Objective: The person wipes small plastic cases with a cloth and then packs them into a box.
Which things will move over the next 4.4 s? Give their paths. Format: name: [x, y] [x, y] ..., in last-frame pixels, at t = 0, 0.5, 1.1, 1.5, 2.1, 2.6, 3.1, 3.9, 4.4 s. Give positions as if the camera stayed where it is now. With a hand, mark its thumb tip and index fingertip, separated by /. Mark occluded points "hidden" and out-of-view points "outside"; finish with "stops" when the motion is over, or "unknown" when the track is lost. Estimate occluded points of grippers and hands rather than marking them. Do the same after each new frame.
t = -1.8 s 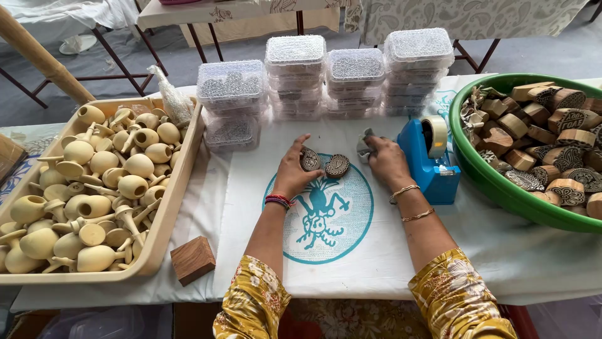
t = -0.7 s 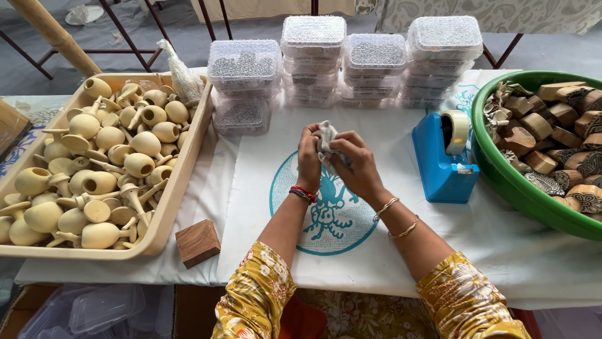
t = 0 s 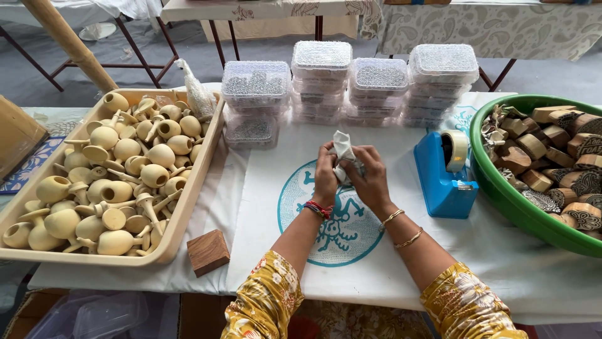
small round carved wooden stamp: hidden hidden [329, 154] [336, 152] [350, 172] [348, 173] [331, 154] [335, 156] [342, 157]
white wiping cloth: [343, 152] [346, 149] [341, 149] [349, 147] [357, 147] [350, 151] [341, 151] [349, 152] [357, 150]
left hand: [330, 152]/[337, 142] [333, 145]/[348, 147] [315, 141]/[336, 144] [324, 145]/[348, 149] [343, 153]/[353, 155] [338, 149]/[348, 154] [317, 143]/[340, 149] [315, 145]/[338, 146] [325, 147]/[348, 152]
right hand: [343, 161]/[346, 150] [347, 160]/[349, 145] [339, 162]/[342, 155] [344, 158]/[347, 149] [354, 153]/[356, 147] [349, 157]/[352, 150] [341, 164]/[341, 155] [352, 158]/[356, 155] [356, 156]/[361, 152]

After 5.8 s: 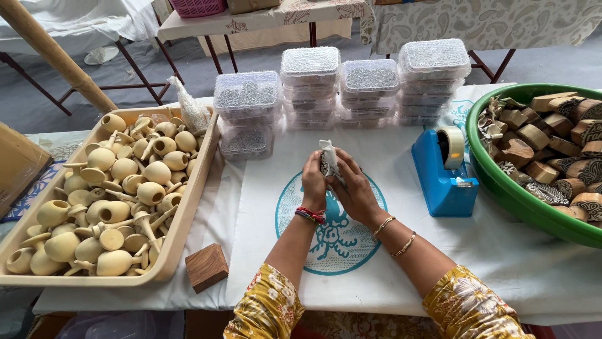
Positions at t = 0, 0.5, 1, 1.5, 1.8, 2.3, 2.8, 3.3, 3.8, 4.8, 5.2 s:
small round carved wooden stamp: [325, 165] [321, 163] [331, 165] [339, 167] [314, 162] [324, 170] [328, 171] [319, 174] [320, 180] [320, 172] [321, 172]
white wiping cloth: [329, 157] [329, 157] [336, 150] [341, 151] [320, 158] [330, 156] [342, 161] [340, 176] [334, 189] [334, 177] [335, 176]
left hand: [314, 153]/[326, 151] [310, 151]/[322, 145] [318, 153]/[328, 144] [330, 153]/[335, 143] [304, 152]/[313, 144] [316, 158]/[315, 145] [315, 150]/[321, 146] [314, 151]/[321, 153] [317, 153]/[314, 171] stops
right hand: [327, 178]/[327, 153] [329, 175]/[331, 154] [338, 166]/[335, 154] [348, 159]/[336, 152] [320, 179]/[321, 151] [332, 168]/[330, 153] [340, 161]/[335, 161] [326, 187]/[330, 176] [330, 196]/[327, 182] [325, 183]/[330, 176] [324, 184]/[330, 178]

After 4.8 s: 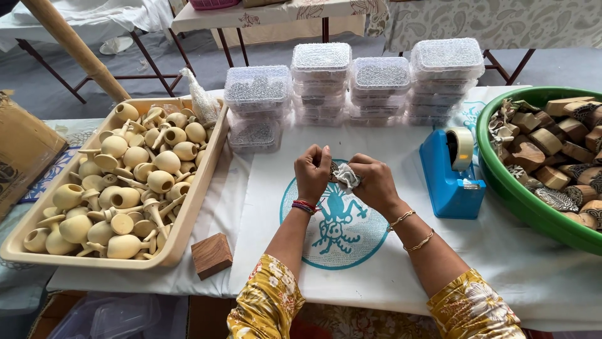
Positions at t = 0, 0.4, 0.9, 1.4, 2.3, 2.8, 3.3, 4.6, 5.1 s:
small round carved wooden stamp: [332, 170] [333, 170] [336, 173] [339, 160] [342, 166] [332, 160] [325, 158] [327, 159] [354, 169]
white wiping cloth: [346, 176] [347, 175] [351, 176] [358, 164] [350, 167] [338, 161] [335, 159] [340, 172] [357, 158]
left hand: [327, 146]/[322, 165] [328, 146]/[322, 165] [333, 148]/[326, 167] [328, 147]/[339, 150] [332, 150]/[345, 151] [323, 148]/[335, 146] [313, 145]/[321, 141] [316, 144]/[325, 142] [347, 151]/[356, 150]
right hand: [337, 182]/[342, 174] [335, 182]/[342, 176] [338, 183]/[343, 177] [342, 167]/[346, 168] [349, 160]/[348, 157] [341, 165]/[337, 150] [339, 168]/[337, 160] [336, 180]/[332, 173] [358, 154]/[357, 151]

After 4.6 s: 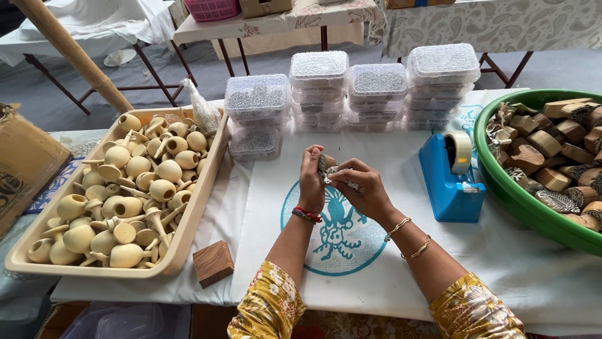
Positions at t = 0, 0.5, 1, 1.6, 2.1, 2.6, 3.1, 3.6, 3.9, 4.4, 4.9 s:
small round carved wooden stamp: [325, 164] [351, 173] [343, 173] [349, 174] [331, 167] [335, 178] [341, 170] [327, 167] [335, 169] [332, 166] [329, 170]
white wiping cloth: [338, 177] [354, 163] [348, 167] [353, 163] [347, 168] [342, 165] [352, 168] [334, 165] [341, 161] [351, 170] [343, 167]
left hand: [313, 149]/[322, 148] [344, 156]/[353, 155] [331, 154]/[340, 155] [338, 155]/[349, 162] [322, 150]/[327, 155] [319, 150]/[328, 150] [335, 155]/[338, 153] [317, 155]/[325, 153] [325, 158]/[327, 151] [342, 155]/[325, 146] [320, 157]/[314, 149]
right hand: [334, 185]/[330, 178] [355, 159]/[354, 156] [348, 167]/[344, 159] [353, 160]/[350, 155] [341, 170]/[341, 165] [341, 169]/[342, 165] [345, 166]/[347, 149] [338, 173]/[332, 154] [346, 167]/[343, 151] [355, 158]/[346, 153] [339, 169]/[337, 158]

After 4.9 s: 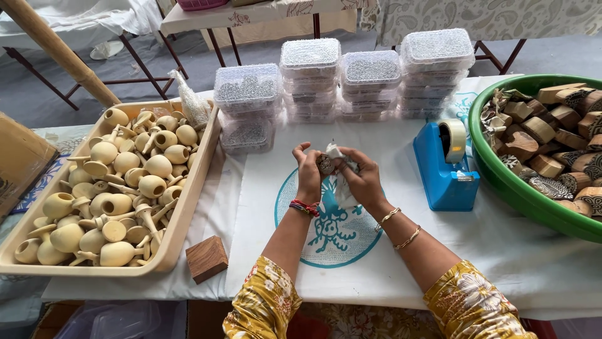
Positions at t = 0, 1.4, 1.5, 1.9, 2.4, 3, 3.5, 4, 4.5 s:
small round carved wooden stamp: [325, 164] [324, 150] [333, 151] [329, 152] [325, 148] [329, 156] [331, 155] stops
white wiping cloth: [339, 160] [341, 156] [344, 153] [345, 152] [357, 166] [334, 162] [335, 161] [338, 161] [346, 166]
left hand: [315, 150]/[310, 142] [327, 143]/[329, 142] [331, 145]/[338, 146] [328, 144]/[332, 142] [334, 146]/[327, 136] [319, 143]/[329, 144] [321, 145]/[331, 146] [327, 146]/[337, 146] [327, 145]/[337, 145]
right hand: [335, 163]/[333, 151] [338, 162]/[337, 152] [343, 157]/[343, 148] [343, 158]/[343, 150] [351, 152]/[351, 146] [333, 170]/[329, 161] [335, 167]/[332, 158] [336, 165]/[334, 156] [341, 163]/[339, 156]

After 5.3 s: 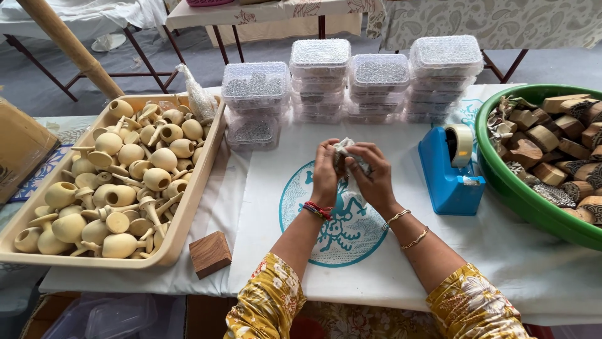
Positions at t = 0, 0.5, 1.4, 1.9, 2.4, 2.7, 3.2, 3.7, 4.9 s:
small round carved wooden stamp: [339, 163] [352, 168] [334, 162] [344, 165] [340, 166] [325, 158] [325, 156] [332, 158] [332, 161]
white wiping cloth: [346, 153] [357, 154] [339, 162] [351, 151] [349, 154] [333, 166] [334, 166] [341, 162] [344, 156]
left hand: [327, 146]/[339, 141] [343, 152]/[356, 153] [313, 148]/[338, 151] [337, 149]/[345, 154] [326, 148]/[345, 149] [307, 145]/[327, 146] [307, 145]/[327, 146] [313, 144]/[334, 147] [318, 147]/[333, 150]
right hand: [348, 159]/[348, 151] [358, 152]/[358, 146] [340, 166]/[340, 156] [352, 158]/[353, 150] [347, 162]/[347, 153] [335, 175]/[333, 165] [335, 173]/[334, 165] [340, 169]/[341, 161] [346, 163]/[347, 155]

